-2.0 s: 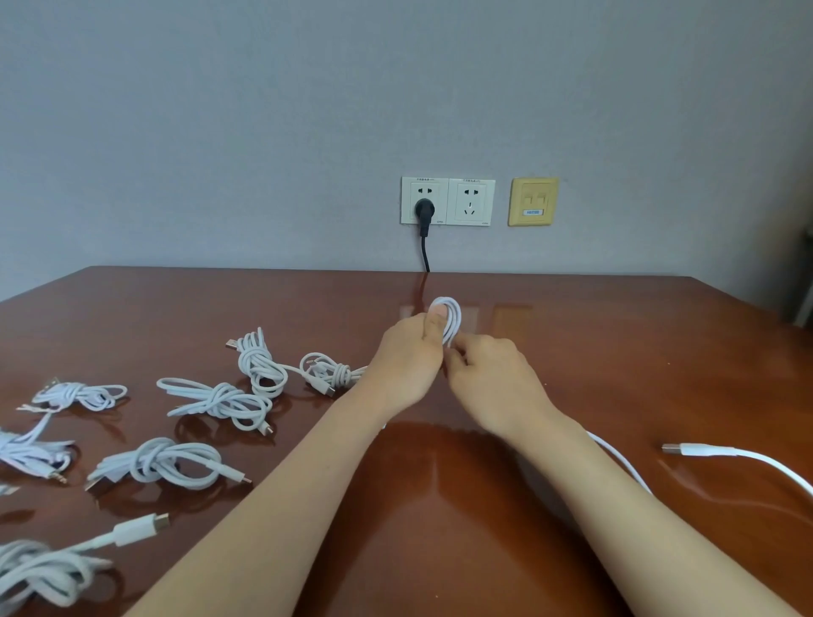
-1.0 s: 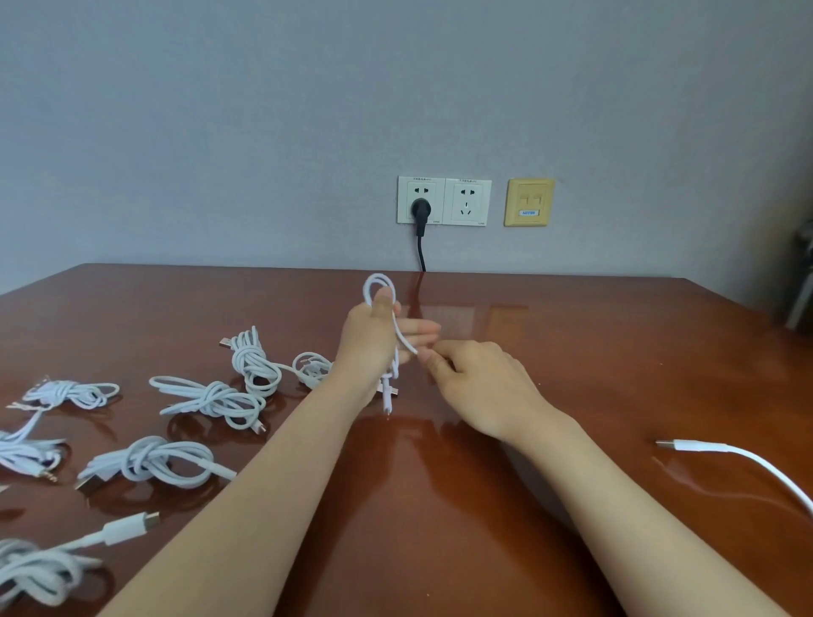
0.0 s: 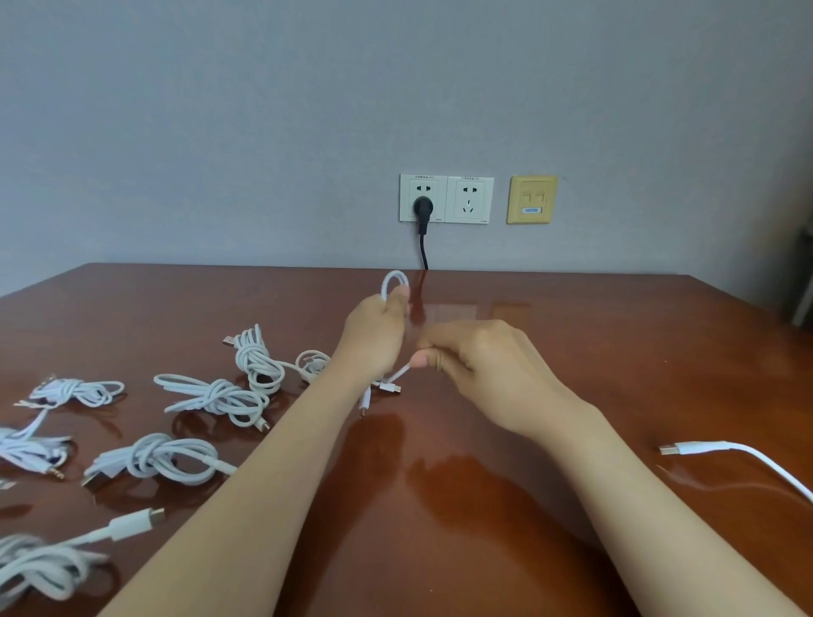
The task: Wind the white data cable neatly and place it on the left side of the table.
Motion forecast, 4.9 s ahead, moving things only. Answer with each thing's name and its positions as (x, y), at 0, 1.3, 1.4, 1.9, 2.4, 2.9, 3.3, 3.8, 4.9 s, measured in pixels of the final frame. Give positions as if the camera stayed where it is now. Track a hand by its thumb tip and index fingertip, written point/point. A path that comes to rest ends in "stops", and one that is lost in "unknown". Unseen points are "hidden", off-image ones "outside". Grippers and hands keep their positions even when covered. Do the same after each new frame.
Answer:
white data cable: (399, 324) (434, 323) (412, 313) (420, 314) (441, 314) (421, 300) (414, 298) (387, 291) (382, 349)
left hand: (400, 278)/(408, 323) (448, 323)/(454, 347) (427, 310)/(436, 334) (435, 304)/(440, 337) (462, 306)/(470, 314) (436, 284)/(454, 312) (432, 286)/(453, 310) (393, 274)/(414, 305) (380, 274)/(395, 303)
right hand: (409, 346)/(414, 361) (453, 311)/(448, 312) (450, 316)/(445, 324) (474, 301)/(480, 338) (456, 319)/(466, 360) (465, 329)/(469, 353) (449, 317)/(451, 344) (427, 316)/(443, 346) (416, 356)/(444, 361)

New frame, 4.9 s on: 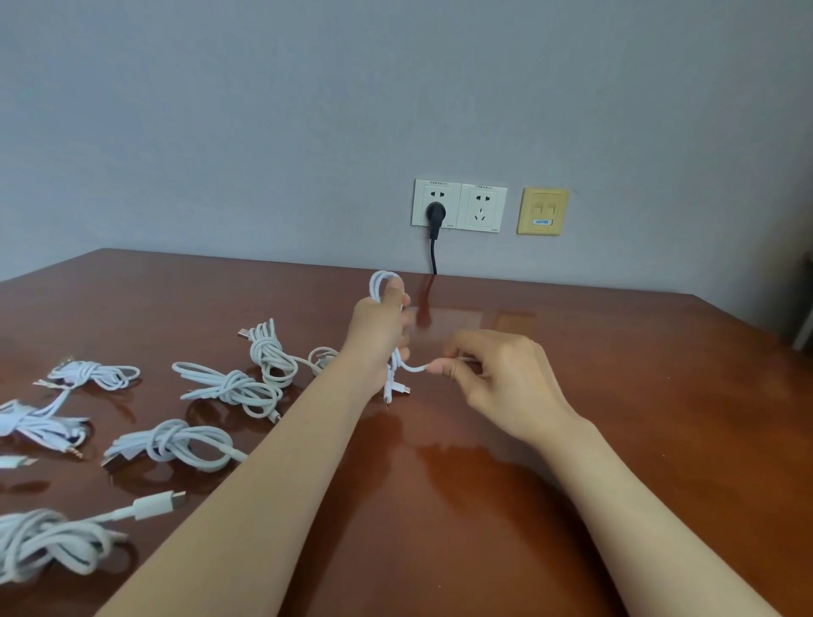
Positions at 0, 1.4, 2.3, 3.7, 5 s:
white data cable: (395, 350) (455, 340) (425, 321) (417, 316) (389, 355)
left hand: (396, 277)/(410, 306) (485, 343)/(482, 364) (442, 312)/(456, 328) (431, 303)/(433, 340) (411, 283)/(416, 310)
right hand: (429, 359)/(456, 366) (478, 332)/(487, 368) (465, 304)/(471, 347) (436, 351)/(413, 345) (423, 351)/(422, 362)

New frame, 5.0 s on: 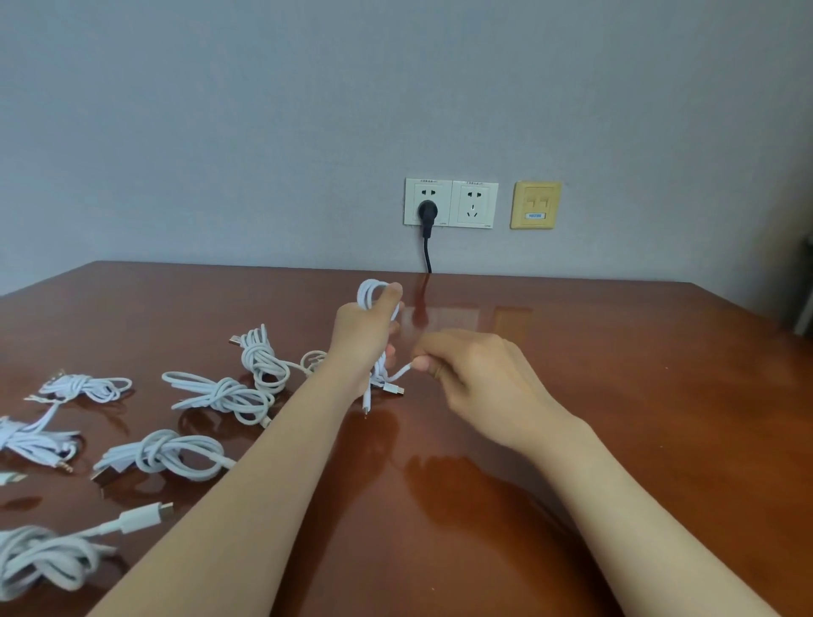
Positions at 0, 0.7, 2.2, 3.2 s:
white data cable: (380, 356) (427, 397) (418, 316) (385, 315)
left hand: (401, 283)/(407, 310) (500, 408)/(459, 406) (453, 303)/(454, 330) (405, 297)/(396, 329)
right hand: (412, 351)/(412, 362) (439, 381)/(485, 369) (462, 334)/(457, 368) (457, 348)/(449, 358)

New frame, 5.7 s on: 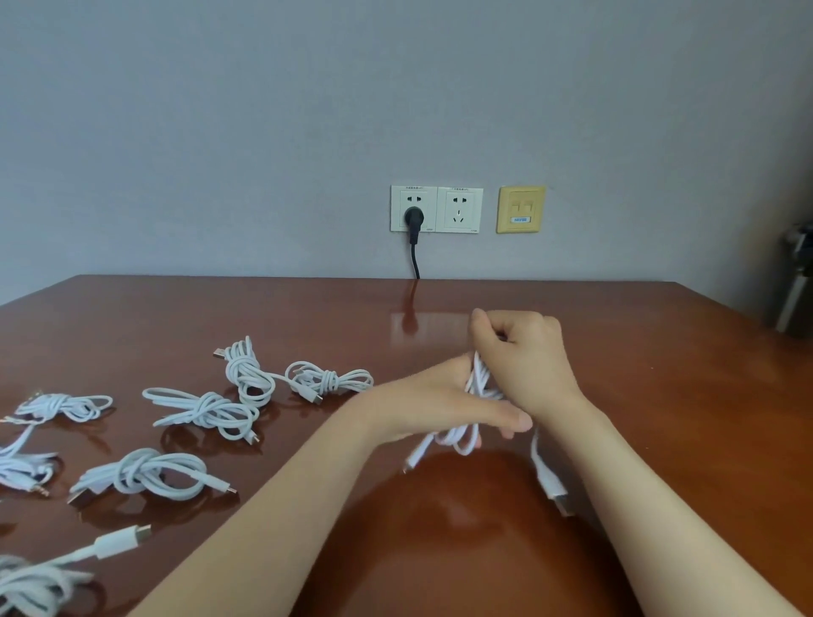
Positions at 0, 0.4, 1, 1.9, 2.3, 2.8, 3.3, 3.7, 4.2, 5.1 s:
white data cable: (478, 388) (470, 397) (502, 379) (489, 343) (440, 314) (415, 325) (448, 344) (451, 353) (481, 385) (427, 332)
right hand: (474, 307)/(509, 350) (470, 306)/(495, 358) (515, 312)/(520, 354) (462, 364)/(457, 351) (467, 309)/(481, 349) (441, 371)/(435, 367) (459, 314)/(447, 331) (452, 325)/(453, 335) (471, 347)/(484, 350) (420, 363)/(431, 386)

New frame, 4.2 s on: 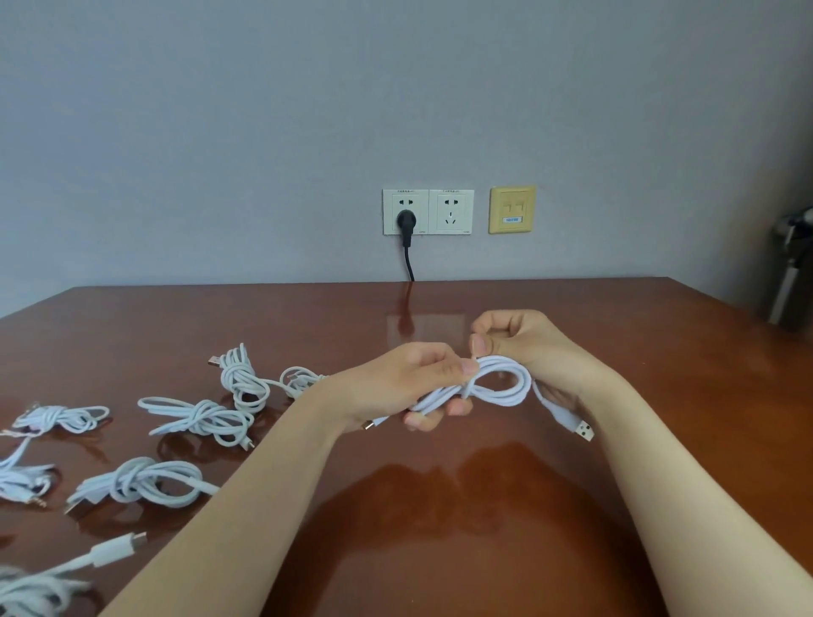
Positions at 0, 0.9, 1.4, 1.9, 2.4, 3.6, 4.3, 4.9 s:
white data cable: (471, 384) (418, 334) (411, 345) (461, 377) (466, 354) (431, 333) (422, 331) (428, 343)
left hand: (480, 365)/(461, 382) (421, 337)/(421, 333) (426, 355)/(412, 354) (461, 379)/(440, 376) (459, 342)/(456, 360) (445, 305)/(426, 331) (418, 300)/(418, 333) (429, 317)/(429, 324)
right hand: (460, 347)/(473, 350) (412, 365)/(424, 387) (429, 344)/(431, 355) (446, 357)/(451, 353) (462, 333)/(456, 335) (436, 311)/(440, 321) (435, 304)/(432, 343) (440, 313)/(444, 356)

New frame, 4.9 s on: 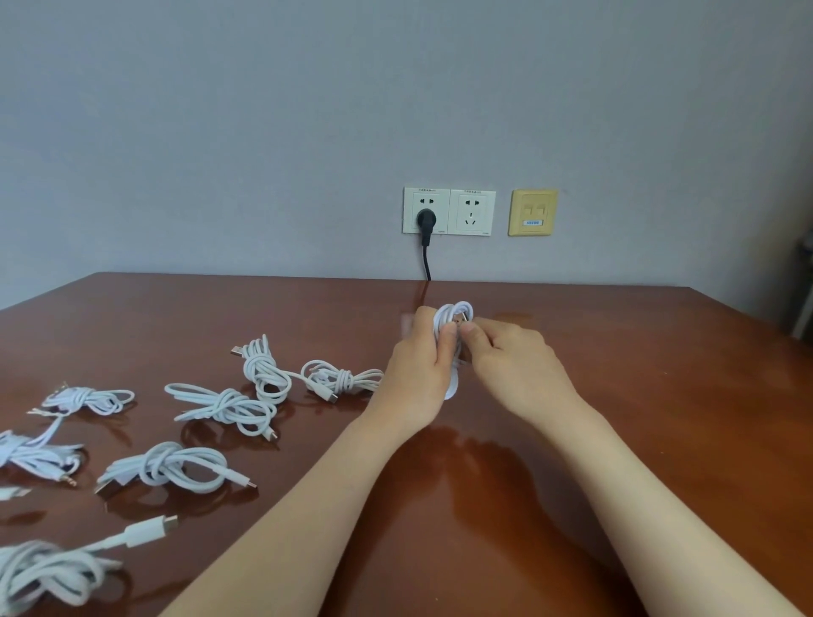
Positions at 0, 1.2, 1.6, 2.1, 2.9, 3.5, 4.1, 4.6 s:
white data cable: (452, 343) (469, 364) (470, 363) (459, 343) (447, 333) (464, 338) (464, 350) (466, 347)
left hand: (454, 318)/(453, 324) (470, 339)/(480, 330) (475, 336)/(484, 328) (464, 333)/(467, 318) (454, 325)/(465, 317) (466, 326)/(464, 302) (459, 315)/(469, 304) (463, 314)/(472, 297)
right hand: (466, 313)/(469, 357) (462, 351)/(453, 350) (465, 348)/(451, 346) (453, 341)/(430, 332) (460, 338)/(445, 337) (460, 338)/(453, 329) (471, 311)/(467, 329) (476, 307)/(459, 320)

